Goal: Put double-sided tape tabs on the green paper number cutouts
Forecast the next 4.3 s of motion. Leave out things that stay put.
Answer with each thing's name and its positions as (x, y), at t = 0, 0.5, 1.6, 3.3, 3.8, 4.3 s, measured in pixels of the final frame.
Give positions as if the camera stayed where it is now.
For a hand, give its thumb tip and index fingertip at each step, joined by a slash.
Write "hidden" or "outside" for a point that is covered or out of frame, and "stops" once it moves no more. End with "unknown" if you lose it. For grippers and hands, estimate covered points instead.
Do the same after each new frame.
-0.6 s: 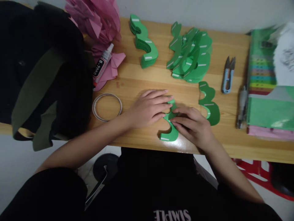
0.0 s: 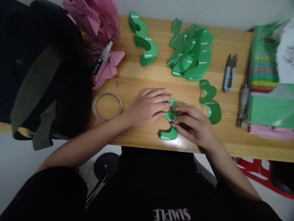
left hand: (165, 113)/(173, 106) (165, 113)/(174, 107) (165, 113)/(173, 107) (164, 112)/(170, 109) (164, 108)/(170, 102) (162, 139)/(165, 130)

